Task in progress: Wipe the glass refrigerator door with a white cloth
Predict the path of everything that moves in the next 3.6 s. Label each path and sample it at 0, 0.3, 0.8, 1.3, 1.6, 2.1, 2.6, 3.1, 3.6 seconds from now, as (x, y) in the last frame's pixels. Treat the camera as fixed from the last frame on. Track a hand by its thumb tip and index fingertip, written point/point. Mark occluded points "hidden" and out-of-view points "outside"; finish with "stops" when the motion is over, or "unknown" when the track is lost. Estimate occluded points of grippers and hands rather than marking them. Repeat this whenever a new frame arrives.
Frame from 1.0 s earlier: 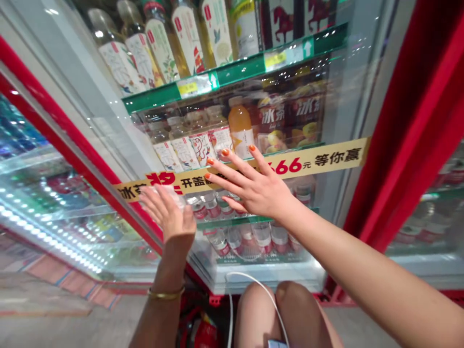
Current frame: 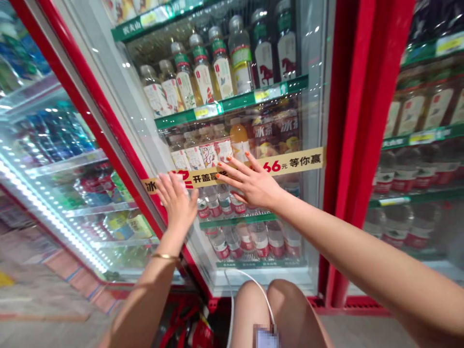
white cloth: (173, 184) (218, 188) (212, 186) (220, 197) (167, 137) (173, 184) (213, 194) (215, 204) (217, 210)
left hand: (199, 191)/(173, 174) (230, 207)/(227, 182) (221, 208)/(221, 181) (225, 216)/(228, 189) (203, 168)/(184, 136) (197, 194)/(174, 176) (233, 210)/(212, 187) (228, 210)/(212, 189) (233, 218)/(222, 197)
right hand: (234, 190)/(218, 171) (263, 175)/(257, 153) stops

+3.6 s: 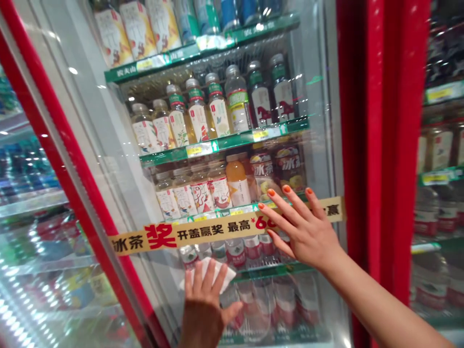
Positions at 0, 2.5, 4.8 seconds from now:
white cloth: (209, 276) (232, 256) outside
left hand: (230, 284)/(216, 258) (250, 273)/(239, 252) unknown
right hand: (268, 230)/(261, 207) (336, 319)/(319, 291) outside

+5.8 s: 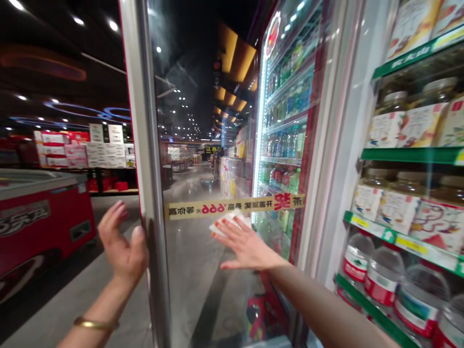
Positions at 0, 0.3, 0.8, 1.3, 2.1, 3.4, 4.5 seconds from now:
white cloth: (228, 225) (303, 180) (239, 205) (241, 185) (189, 196) (238, 257) (276, 294)
glass refrigerator door: (228, 164) (224, 164) (223, 161) (224, 158) (230, 158) (223, 189) (239, 189)
left hand: (152, 226)/(141, 205) (215, 209)/(216, 184) (216, 211)/(211, 184) (201, 214)/(194, 191) (191, 230)/(175, 217) (197, 227)/(193, 206) (196, 233)/(195, 208)
right hand: (226, 247)/(225, 217) (273, 190)/(294, 171) (241, 218)/(243, 190) (232, 202)/(231, 170) (195, 209)/(175, 197) (240, 254)/(243, 232) (241, 270)/(253, 260)

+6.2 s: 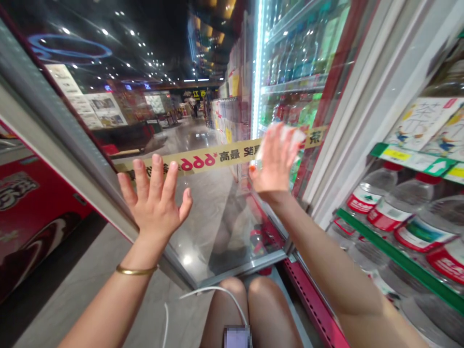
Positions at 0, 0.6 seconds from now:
white cloth: (281, 145) (238, 193)
right hand: (249, 174)/(262, 142) (229, 207)/(226, 179)

